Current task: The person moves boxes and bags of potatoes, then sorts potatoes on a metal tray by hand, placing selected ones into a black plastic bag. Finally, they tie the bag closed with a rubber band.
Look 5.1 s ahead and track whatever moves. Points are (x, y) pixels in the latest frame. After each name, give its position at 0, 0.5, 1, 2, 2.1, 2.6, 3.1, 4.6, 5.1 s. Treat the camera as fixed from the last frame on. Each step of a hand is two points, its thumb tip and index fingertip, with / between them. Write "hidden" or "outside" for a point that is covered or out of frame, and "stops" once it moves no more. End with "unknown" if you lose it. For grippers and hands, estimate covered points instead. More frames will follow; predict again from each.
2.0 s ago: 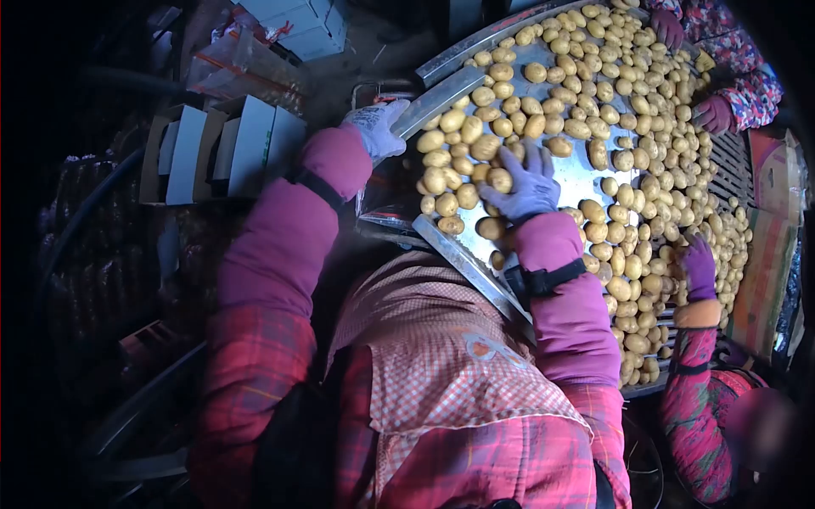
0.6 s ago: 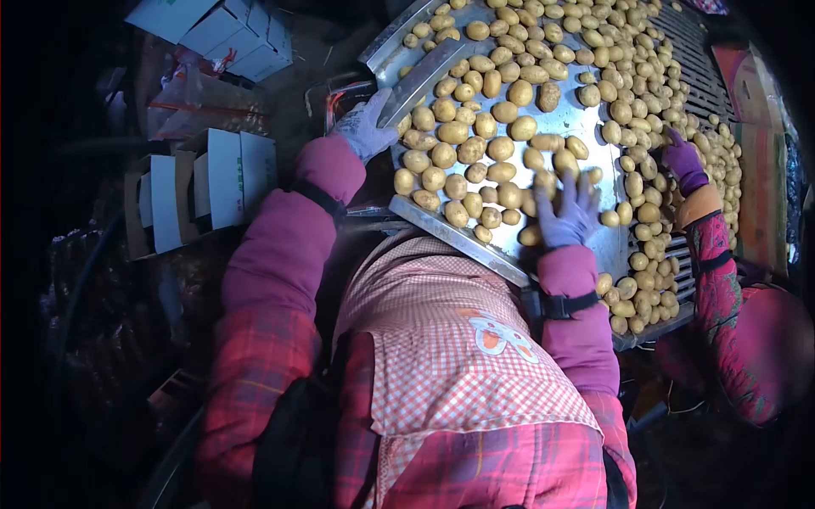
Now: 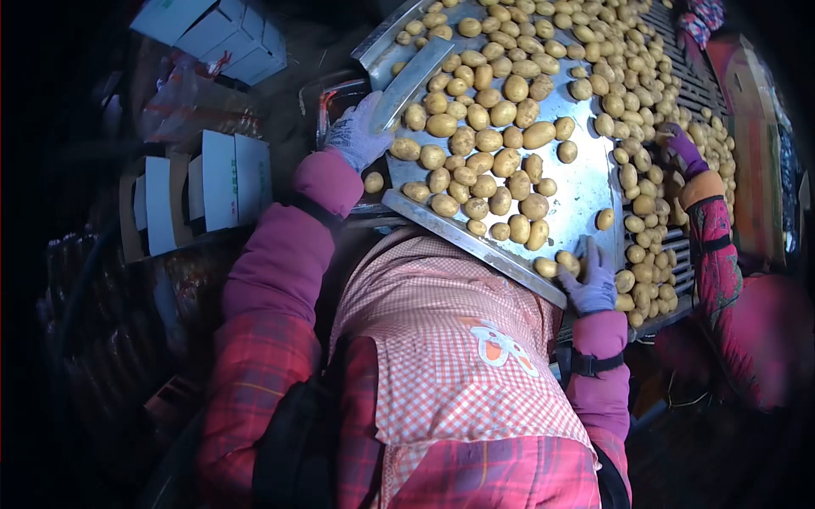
metal gate bar: (410, 84) (381, 77) (378, 75) (383, 94) (385, 97) (390, 118) (442, 92) (441, 68) (441, 68)
handful of yellow potatoes: hidden hidden hidden hidden hidden hidden (626, 239) (619, 277) (613, 322)
pile of loose potatoes: (481, 159) (467, 140) (495, 118) stops
left hand: (386, 141)/(376, 98) (366, 121)/(353, 83) (361, 126)/(351, 87) (379, 148)/(360, 109) (381, 154)/(363, 118) (400, 134)/(373, 115) (464, 55)/(441, 40) (639, 175)/(637, 162) (623, 302)/(637, 283)
right hand: (561, 274)/(592, 241) (484, 204)/(522, 146) (513, 130)/(525, 114) (492, 146)/(499, 116) (507, 121)/(515, 91) (535, 130)/(518, 97) (608, 233)/(636, 212) (648, 280)/(628, 243) (619, 329)/(632, 311)

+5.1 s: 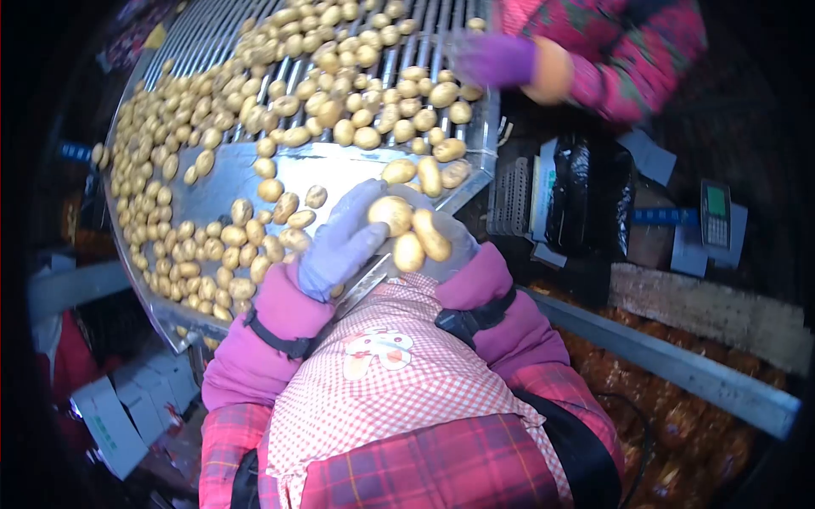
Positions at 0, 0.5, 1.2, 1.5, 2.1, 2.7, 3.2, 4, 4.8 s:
metal gate bar: (182, 319) (193, 324) (209, 331) stops
handful of yellow potatoes: (410, 233) (604, 200) hidden hidden hidden hidden hidden hidden hidden
handful of yellow potatoes: hidden hidden hidden hidden hidden (359, 223) (310, 207) (366, 252) (358, 243)
left hand: (374, 229)/(375, 185) (201, 253)/(193, 235) (233, 336)/(205, 337) (265, 300)/(239, 283) (303, 299)/(287, 274) (302, 304)/(286, 280) (306, 252)/(302, 241) (324, 262)/(305, 240) (318, 239)/(321, 208)
right hand: (433, 215)/(411, 195) (612, 197)/(607, 184) (269, 301)/(240, 287) (375, 206)/(371, 179) (393, 178)/(399, 148) (357, 235)/(360, 208) (306, 212)/(312, 188) (364, 250)/(363, 227) (373, 201)/(328, 228)

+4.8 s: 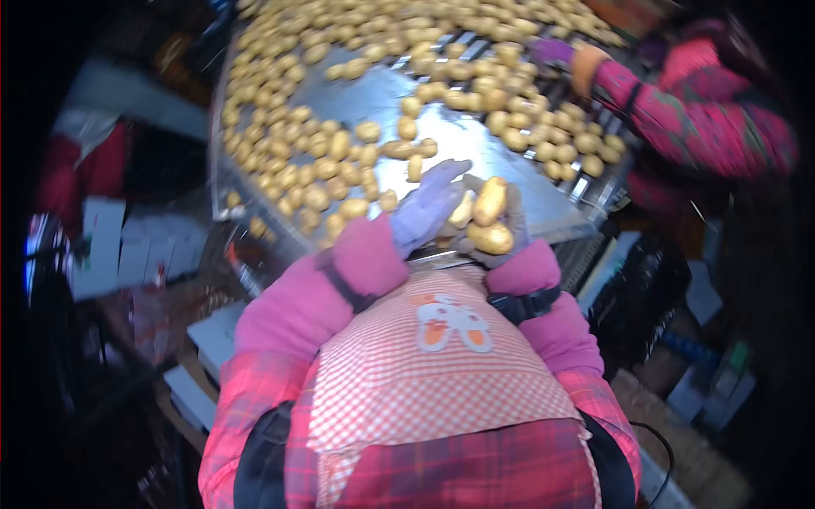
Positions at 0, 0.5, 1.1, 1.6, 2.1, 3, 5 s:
handful of yellow potatoes: (484, 216) (663, 307) hidden hidden hidden hidden hidden
handful of yellow potatoes: hidden hidden (413, 190) (460, 157) (383, 195) (455, 207) hidden
left hand: (456, 191)/(464, 169) (350, 147)/(368, 146) (272, 237)/(265, 222) (373, 203)/(380, 182) (331, 172)/(346, 184) (429, 212)/(421, 168) (369, 242)/(348, 224)
right hand: (518, 190)/(464, 188) (654, 292)/(666, 295) (408, 204)/(428, 180) (444, 164)/(445, 160) (387, 208)/(376, 179) (501, 177)/(448, 170) (620, 249)/(614, 256)

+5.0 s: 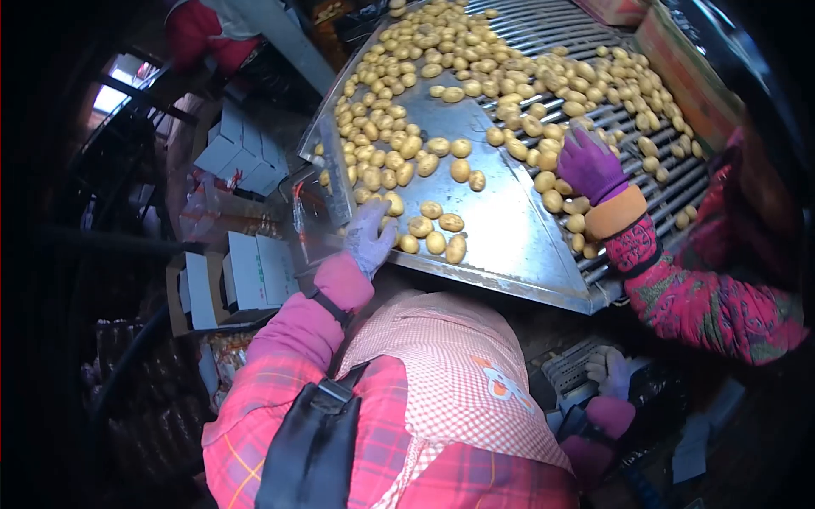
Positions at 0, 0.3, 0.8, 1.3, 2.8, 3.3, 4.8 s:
metal gate bar: (336, 169) (336, 163) (335, 171) (320, 166) (300, 167) (292, 173) (300, 196)
pile of loose potatoes: (388, 153) (388, 153) (383, 182) (360, 173) (350, 171) (357, 185) (355, 196)
left hand: (392, 223)/(385, 202) (351, 182)/(325, 167) (331, 180)/(320, 167) (313, 203)/(301, 184) (298, 200)/(283, 185) (294, 204)/(280, 192) (294, 229)/(282, 209)
right hand: (616, 349)/(607, 354) (533, 283)/(530, 275) (418, 240)/(445, 208) (413, 163)/(421, 152) (341, 111)/(338, 100) (323, 135)/(324, 121) (380, 161)/(382, 130)

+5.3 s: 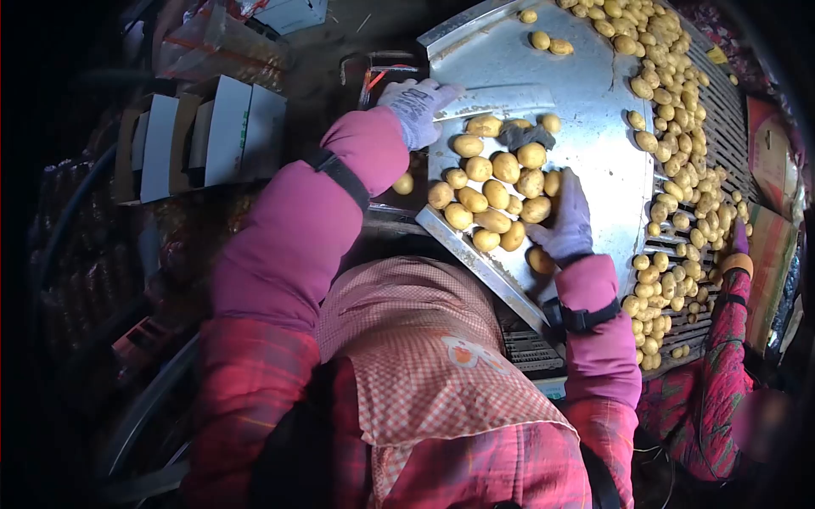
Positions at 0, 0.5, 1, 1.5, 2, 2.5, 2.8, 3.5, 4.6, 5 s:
metal gate bar: (488, 101) (407, 95) (457, 104) (418, 82) (477, 118) (468, 114) (468, 123) stops
pair of yellow potatoes: hidden hidden (555, 62) (555, 62) (562, 43) (569, 129) (621, 205) (593, 299) (610, 399) (626, 394)
small blemished potato: hidden hidden hidden (448, 152) (477, 137) (462, 138) (510, 147) hidden hidden hidden
pile of loose potatoes: (497, 187) (476, 204) (449, 155) hidden hidden hidden hidden hidden hidden hidden
left hand: (433, 122)/(454, 85) (348, 115)/(371, 76) (404, 136)/(419, 93) (399, 145)/(391, 101) (487, 128)/(482, 119) (475, 138)/(451, 136) (521, 156)/(518, 133) (576, 302)/(598, 256) (615, 400)/(620, 371) (621, 407)/(645, 374)
right hand: (527, 224)/(565, 170) (549, 233)/(578, 204) (466, 207)/(489, 166) (517, 107)/(525, 88) (553, 54)/(555, 34) (567, 129)/(578, 115) (638, 185)/(618, 165) (629, 311)/(618, 283) (597, 409)/(613, 392) (611, 399)/(629, 382)

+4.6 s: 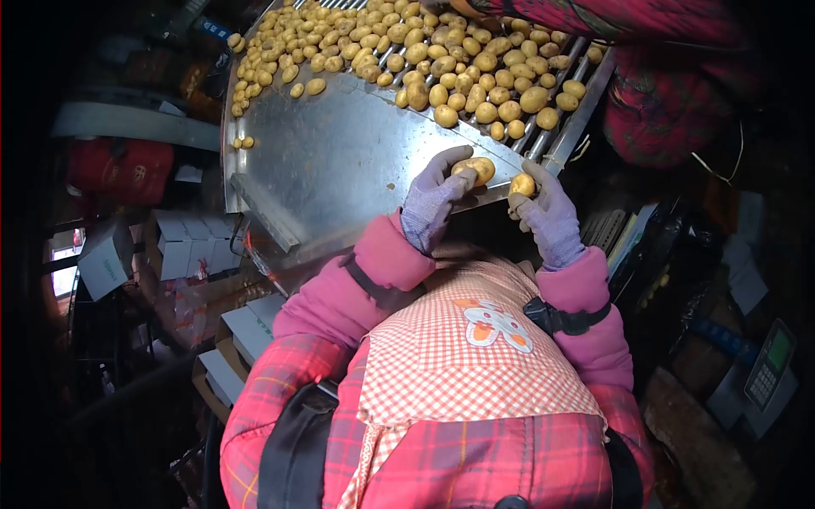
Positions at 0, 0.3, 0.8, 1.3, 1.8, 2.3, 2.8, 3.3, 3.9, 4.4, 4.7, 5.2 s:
pair of yellow potatoes: (494, 177) (459, 156) (481, 151) (681, 291) hidden hidden hidden hidden hidden hidden hidden hidden
round yellow potato: hidden hidden hidden hidden (544, 113) (553, 93) (663, 235) hidden hidden hidden hidden hidden
cluster of loose potatoes: hidden hidden hidden hidden (473, 94) (473, 94) (473, 94) (473, 94) (437, 90) (363, 173) stops
left hand: (470, 173)/(466, 154) (454, 169)/(439, 124) (440, 134)/(471, 139) (324, 183)/(314, 170) (334, 199)/(315, 193) (332, 199)/(316, 195) (334, 199)/(320, 198) (332, 198)/(318, 197) (335, 192)/(317, 192) (338, 194)/(317, 192) (343, 196)/(322, 191) (347, 200)/(329, 185)
right hand: (514, 200)/(521, 167) (489, 177)/(493, 141) (478, 154)/(471, 138) (671, 282)/(668, 279) (559, 121)/(562, 96) (551, 89)/(541, 84) (651, 228)/(665, 215) (619, 115)/(627, 104) (428, 57)/(438, 33) (523, 43)/(539, 33) (464, 83)/(484, 63) (528, 121)/(550, 106)

